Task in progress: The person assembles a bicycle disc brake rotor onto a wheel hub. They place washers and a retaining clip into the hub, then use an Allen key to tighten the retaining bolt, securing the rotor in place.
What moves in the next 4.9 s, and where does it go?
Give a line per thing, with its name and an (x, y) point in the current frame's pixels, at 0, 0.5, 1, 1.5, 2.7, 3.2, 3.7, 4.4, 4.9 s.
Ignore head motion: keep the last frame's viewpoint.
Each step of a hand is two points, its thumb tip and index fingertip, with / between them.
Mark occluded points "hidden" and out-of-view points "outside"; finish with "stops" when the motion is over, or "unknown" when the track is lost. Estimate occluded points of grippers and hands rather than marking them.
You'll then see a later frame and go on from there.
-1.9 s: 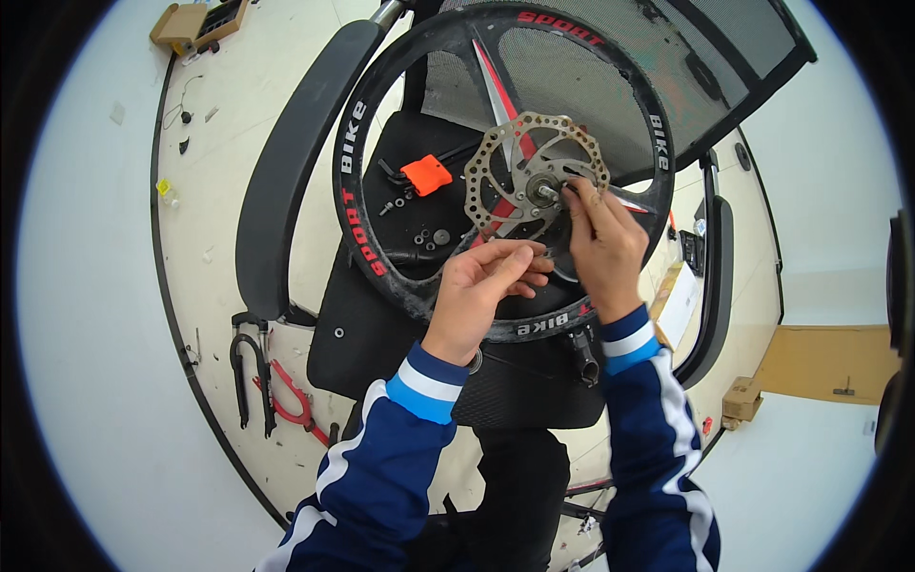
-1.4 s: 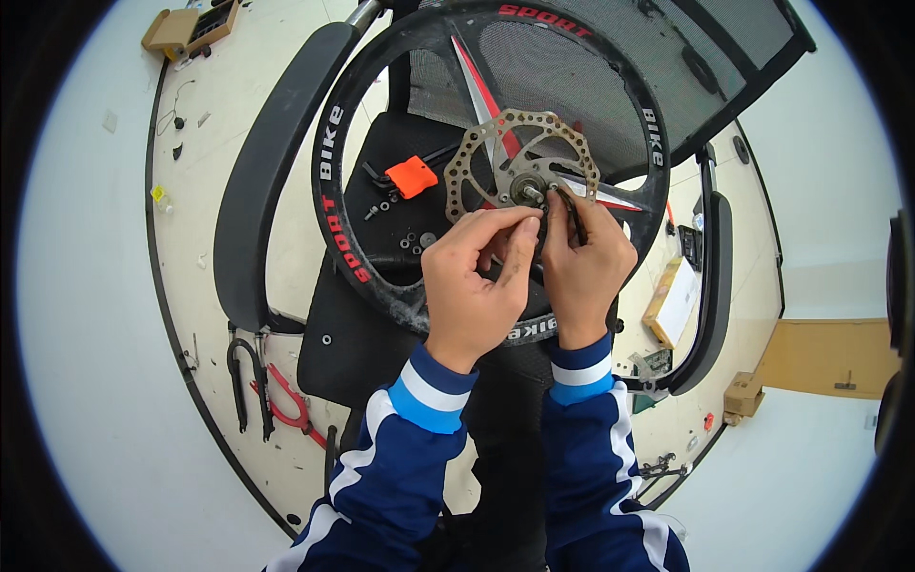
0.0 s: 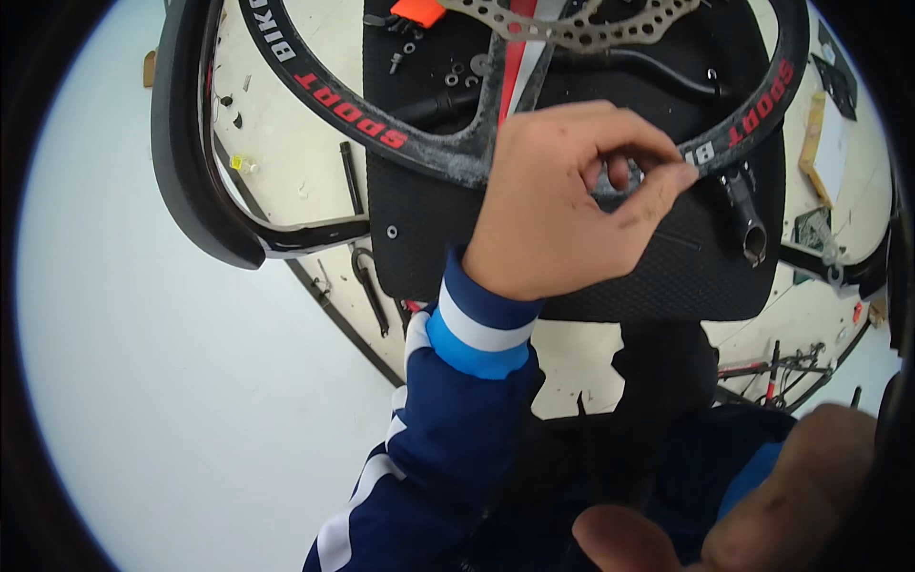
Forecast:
black L-shaped Allen key: (856, 398) (862, 439) hidden (857, 450) (856, 458) hidden (883, 252) (791, 45) outside
left hand: (677, 176)/(674, 162) (699, 188)/(697, 176) (706, 194)/(698, 180) (708, 192)/(700, 180) (709, 201)/(696, 186) (717, 205)/(700, 189) (720, 197)/(696, 183) (695, 177)/(683, 163) (690, 127)/(679, 117)
right hand: (620, 494)/(674, 455) (623, 503)/(678, 491) (631, 525)/(696, 528) (604, 523)/(674, 542) (602, 533)/outside (619, 526)/outside (682, 546)/outside (795, 75)/(794, 95) unknown

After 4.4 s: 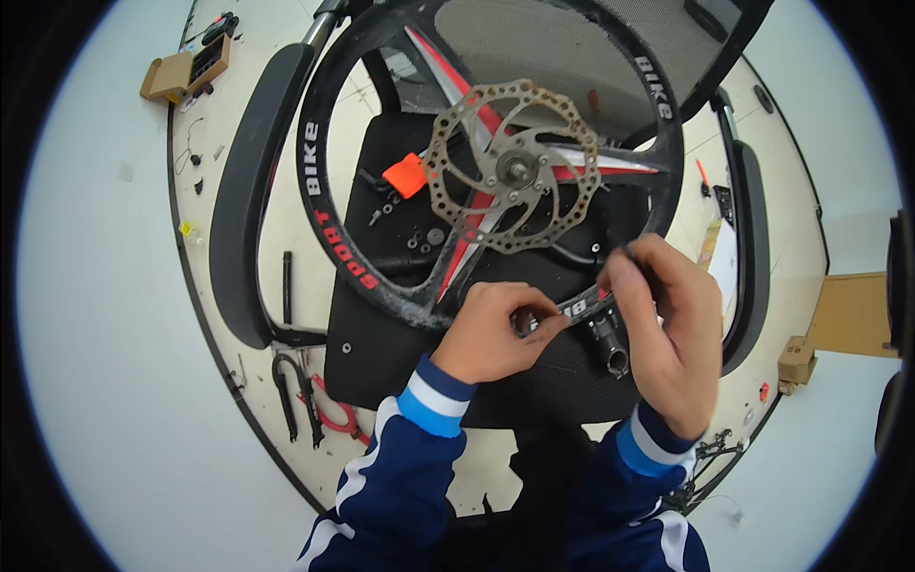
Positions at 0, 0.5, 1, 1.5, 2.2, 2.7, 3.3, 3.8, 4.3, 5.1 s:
black L-shaped Allen key: (618, 246) (581, 210) (569, 167) (563, 168) (614, 278) (612, 277) (605, 275) (584, 303) (529, 271) (531, 273)
small silver bolt: hidden hidden hidden hidden hidden hidden hidden (421, 264) (497, 277) (510, 268)
left hand: (561, 323)/(554, 314) (558, 292)/(551, 286) (560, 291)/(556, 285) (563, 286)/(557, 277) (511, 306)/(508, 292) (426, 185)/(430, 174) (448, 176)/(435, 174) (428, 276)/(416, 249) (493, 289)/(490, 263) (496, 287)/(501, 265)
right hand: (612, 267)/(614, 275) (620, 172)/(595, 180) (561, 176)/(568, 193) (557, 176)/(564, 189) (627, 235)/(609, 253) (625, 235)/(604, 252) (612, 234)/(596, 252) (595, 265)/(567, 249) (530, 284)/(516, 269) (512, 281)/(510, 279)

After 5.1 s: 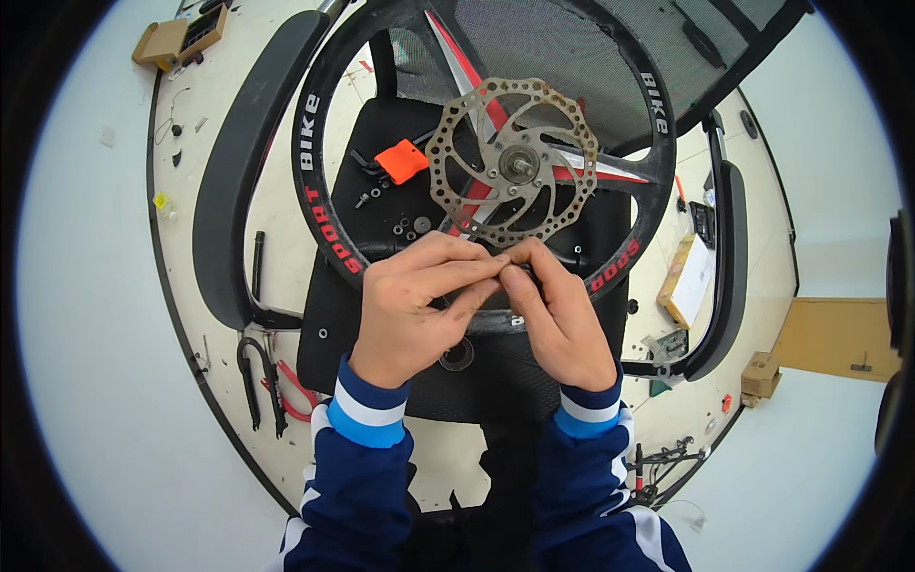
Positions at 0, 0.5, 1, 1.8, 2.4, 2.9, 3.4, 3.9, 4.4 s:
black L-shaped Allen key: (523, 266) (565, 151) hidden hidden (556, 205) (584, 198) (613, 235) (652, 201) (611, 174)
small silver bolt: (503, 259) hidden hidden (562, 156) hidden hidden (550, 151) (546, 157) (539, 156)
left hand: (487, 278)/(496, 255) (410, 265)/(409, 229) (430, 279)/(434, 252) (542, 171)/(550, 151) (546, 174)/(558, 158) (557, 171)/(561, 154) (542, 155)/(547, 138) (526, 170)/(543, 153) (526, 166)/(529, 143)
right hand: (506, 272)/(502, 270) (561, 166)/(573, 154) (576, 166)/(568, 151) (567, 202)/(581, 173) (522, 289)/(522, 257) (568, 266)/(576, 233) (591, 269)/(585, 259) (617, 193)/(607, 180) (577, 167)/(574, 156)

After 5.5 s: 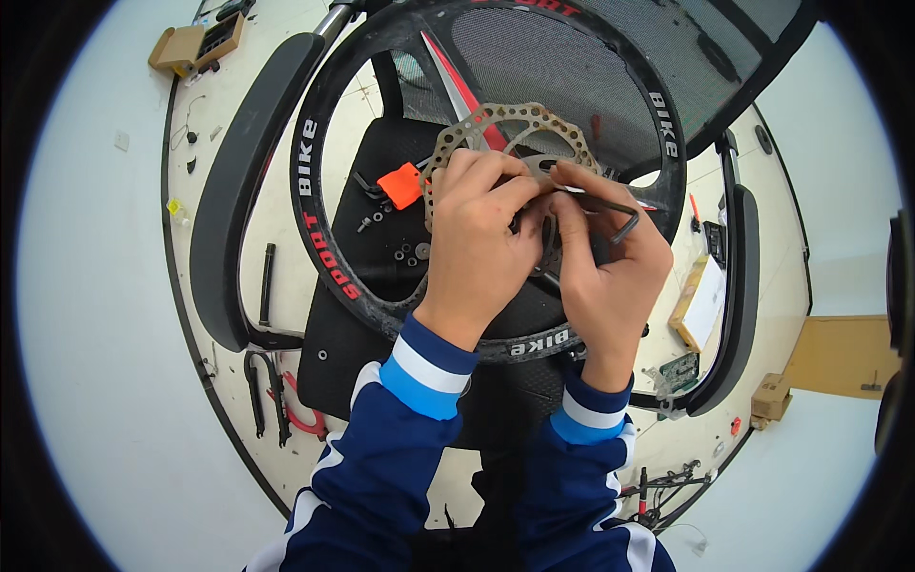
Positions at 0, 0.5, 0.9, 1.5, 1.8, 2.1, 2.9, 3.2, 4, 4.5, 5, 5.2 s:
black L-shaped Allen key: (600, 203) (596, 203) (591, 199) (589, 196) (597, 191) (602, 211) (595, 194) (603, 209) hidden hidden (615, 297) (497, 299)
left hand: (532, 203)/(537, 180) (535, 207)/(538, 183) (536, 211)/(544, 182) (535, 207)/(541, 182) (543, 204)/(556, 188) (536, 206)/(546, 182) (544, 204)/(552, 185) (535, 211)/(552, 191) (548, 211)/(560, 196) (551, 211)/(559, 194) (542, 305)/(551, 277) (477, 346)/(477, 326)
right hand: (559, 196)/(565, 178) (553, 194)/(566, 171) (555, 196)/(569, 176) (560, 196)/(576, 178) (559, 196)/(578, 168) (570, 196)/(586, 186) (644, 218)/(580, 168) (660, 232)/(583, 206) (598, 213)/(615, 222) (596, 163)/(575, 205) (608, 290)/(591, 258) (504, 319)/(501, 287)

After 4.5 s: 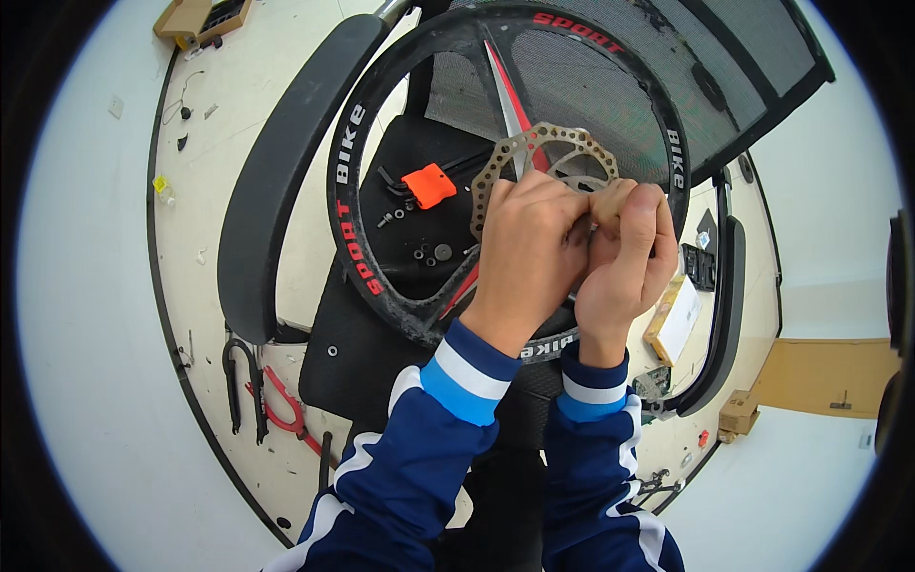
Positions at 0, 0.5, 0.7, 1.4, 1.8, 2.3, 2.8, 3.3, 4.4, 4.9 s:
black L-shaped Allen key: hidden (643, 305) (528, 303) (560, 311) (553, 310) (552, 308) (658, 254) (605, 191) (594, 202) (613, 219)
small silver bolt: hidden hidden hidden hidden (486, 330) (524, 185) (534, 181) (531, 183) hidden hidden
left hand: (577, 226)/(587, 211) (571, 311)/(583, 286) (499, 347)/(500, 328) (451, 372)/(444, 368) (482, 340)/(475, 334) (518, 189)/(506, 187) (525, 184)/(512, 179) (526, 184)/(513, 175) (537, 202)/(540, 186) (538, 205)/(542, 188)
right hand: (639, 192)/(614, 224) (638, 299)/(626, 272) (533, 322)/(532, 292) (571, 302)/(566, 286) (568, 298)/(565, 283) (565, 299)/(563, 283) (661, 257)/(661, 243) (619, 194)/(624, 176) (566, 201)/(578, 177) (556, 196)/(576, 169)

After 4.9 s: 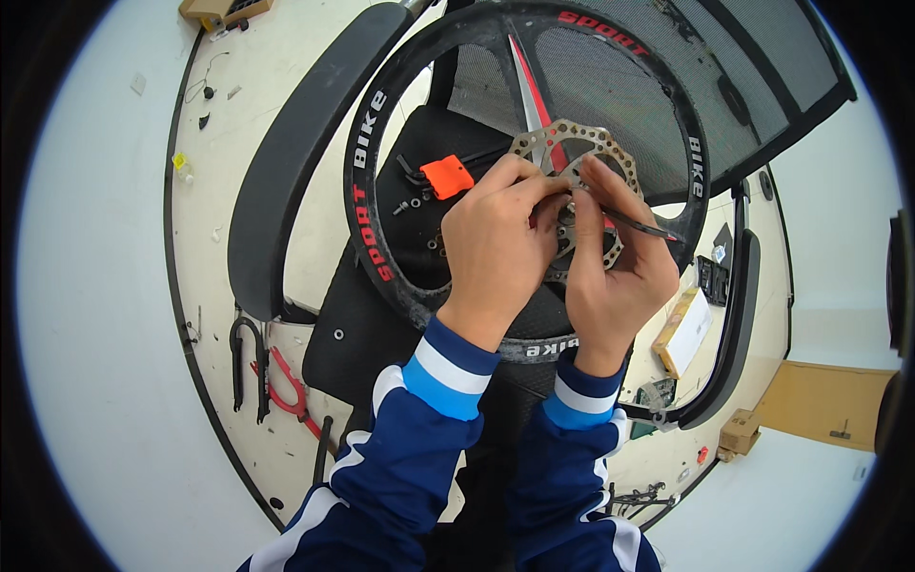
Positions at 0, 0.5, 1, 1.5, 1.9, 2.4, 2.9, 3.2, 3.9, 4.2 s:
black L-shaped Allen key: (629, 220) (609, 222) (601, 203) (610, 201) (620, 188) (630, 174) (651, 304) (631, 304) (585, 292) (570, 294)
left hand: (555, 202)/(561, 185) (547, 204)/(552, 182) (551, 206)/(559, 181) (562, 200)/(577, 176) (561, 201)/(579, 180) (574, 191)/(581, 168) (459, 376)/(451, 369) (453, 370)/(447, 366) (563, 303)/(562, 282) (548, 302)/(548, 281)
right hand: (573, 194)/(595, 167) (578, 193)/(589, 168) (576, 192)/(601, 176) (584, 197)/(606, 173) (591, 195)/(599, 163) (613, 181)/(621, 164) (661, 304)/(661, 288) (648, 302)/(649, 287) (580, 298)/(570, 281) (568, 300)/(556, 281)

